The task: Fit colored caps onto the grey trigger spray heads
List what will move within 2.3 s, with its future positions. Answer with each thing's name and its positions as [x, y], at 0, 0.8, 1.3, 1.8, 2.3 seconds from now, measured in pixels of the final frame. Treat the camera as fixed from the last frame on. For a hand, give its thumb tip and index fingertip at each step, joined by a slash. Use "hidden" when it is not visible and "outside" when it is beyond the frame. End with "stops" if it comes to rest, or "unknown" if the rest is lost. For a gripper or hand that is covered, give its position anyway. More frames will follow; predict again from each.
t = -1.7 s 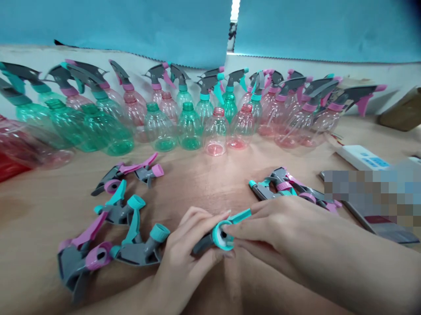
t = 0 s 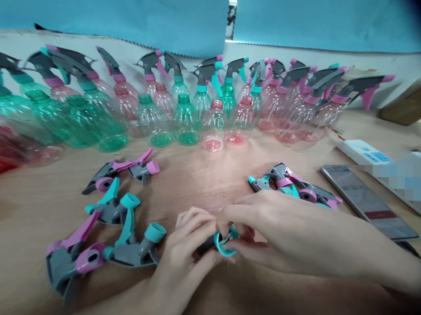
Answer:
grey spray head with teal cap and trigger: [217, 242] [217, 232] stops
small white ring gasket: [227, 240] [225, 235] stops
left hand: [227, 245]/[237, 240] [226, 243]/[232, 224] [224, 242]/[224, 242] [226, 241]/[228, 224] [224, 241]/[229, 232]

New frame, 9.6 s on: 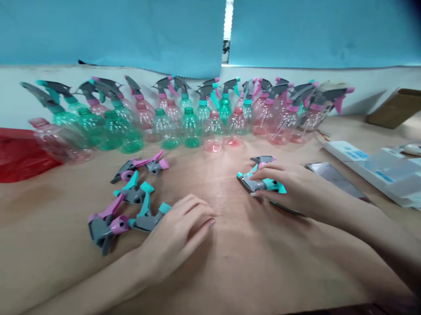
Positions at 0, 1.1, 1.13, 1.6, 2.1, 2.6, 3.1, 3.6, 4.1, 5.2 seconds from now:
grey spray head with teal cap and trigger: [258, 184] hidden hidden [242, 182] stops
grey spray head with teal cap and trigger: [147, 220] [188, 200] [189, 198] [188, 200] [190, 203] [188, 200] [186, 197] [187, 194] [183, 197] [183, 209]
small white ring gasket: hidden [190, 209] [190, 207] [191, 205] [192, 207] [189, 203] [189, 201] [186, 200] hidden [187, 212]
left hand: [208, 221]/[217, 220] [189, 213]/[194, 200] [190, 212]/[195, 199] [187, 208]/[192, 196] [186, 213]/[196, 201] [184, 210]/[192, 192] [185, 207]/[189, 197] [184, 202]/[190, 191] [184, 203]/[185, 201] [188, 209]/[183, 209]
right hand: [259, 191]/[251, 182] [202, 194]/[208, 197] [204, 195]/[207, 199] [205, 200]/[201, 209] unknown

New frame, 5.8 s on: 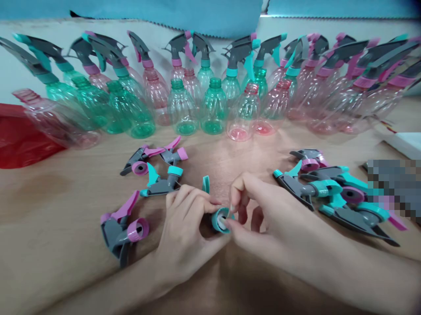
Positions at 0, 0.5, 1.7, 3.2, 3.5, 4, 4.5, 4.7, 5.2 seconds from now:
grey spray head with teal cap and trigger: [216, 215] [217, 216] [219, 220] [211, 195] [213, 196] [218, 201] [223, 207] stops
small white ring gasket: [223, 220] [224, 221] hidden [247, 203] [251, 208] [232, 208] [224, 211] stops
left hand: [223, 216]/[218, 219] [222, 216]/[220, 222] [219, 216]/[221, 223] [221, 207]/[212, 195] [221, 208]/[213, 196] [228, 215]/[223, 202] [227, 216]/[228, 207] [227, 217]/[230, 206] [231, 221]/[229, 206]
right hand: [240, 224]/[237, 215] [236, 229]/[234, 213] [243, 228]/[236, 244] [254, 207]/[251, 204] [251, 212]/[250, 210] [237, 207]/[236, 210] [246, 207]/[235, 219] [247, 213]/[233, 221] [241, 207]/[235, 224]

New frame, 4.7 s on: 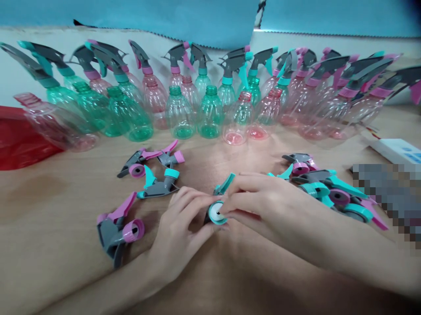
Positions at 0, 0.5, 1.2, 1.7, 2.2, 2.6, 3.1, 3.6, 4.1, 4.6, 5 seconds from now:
grey spray head with teal cap and trigger: [216, 207] [215, 210] [215, 213] [215, 213] [215, 214] [226, 211] [297, 171] [295, 161] [289, 162] [282, 164] [282, 164]
grey spray head with pink cap and trigger: [118, 231] [118, 231] [118, 231] [118, 231] [118, 231] [118, 231] [118, 231] [118, 231] [118, 231] [123, 237] [161, 245]
small white ring gasket: [217, 212] [217, 213] [217, 218] [217, 218] [217, 217] [230, 216] [306, 169] hidden hidden hidden hidden
left hand: [221, 218]/[223, 207] [224, 222]/[223, 207] [222, 223]/[222, 208] [221, 222]/[221, 211] [220, 224]/[222, 210] [232, 221]/[236, 208] [302, 180]/[312, 163] [302, 187]/[303, 177] [175, 212]/[183, 202] [137, 245]/[139, 229] [161, 258]/[169, 233]
right hand: [239, 213]/[225, 222] [233, 208]/[227, 225] [224, 223]/[221, 229] [227, 222]/[224, 223] [229, 224]/[229, 227] [262, 211]/[257, 219] [360, 137]/[330, 134] [335, 163]/[316, 157] [262, 207]/[248, 191] [201, 230]/[197, 215] [228, 220]/[223, 208]

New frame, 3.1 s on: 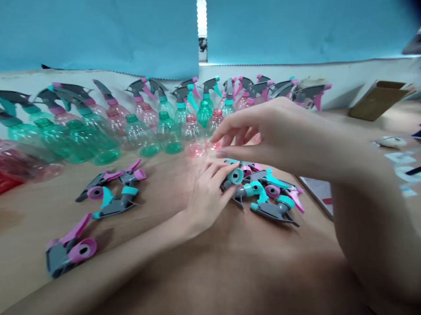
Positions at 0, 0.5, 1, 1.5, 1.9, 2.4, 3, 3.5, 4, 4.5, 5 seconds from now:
grey spray head with teal cap and trigger: [232, 178] [231, 169] [226, 172] [221, 174] stops
grey spray head with pink cap and trigger: [68, 251] [68, 251] [68, 251] [72, 263] [93, 259] [151, 210] [148, 205] [147, 203] [147, 204] [153, 207] [152, 205]
left hand: [235, 185]/[238, 171] [233, 192]/[236, 182] [115, 229]/[127, 220] [86, 270]/[92, 254] [91, 273]/[102, 249] [160, 221]/[162, 200] [154, 223]/[157, 216] [153, 218]/[152, 204] [157, 217]/[153, 202] [158, 219]/[157, 208] [158, 216]/[158, 201]
right hand: [221, 154]/[214, 152] [228, 171]/[224, 167] [191, 214]/[188, 202] [139, 243]/[142, 230] [157, 229]/[162, 220] [168, 206]/[169, 212] [162, 215]/[164, 222] [153, 213]/[151, 210] [148, 211]/[156, 201] [160, 220]/[166, 210] [162, 209]/[162, 204]

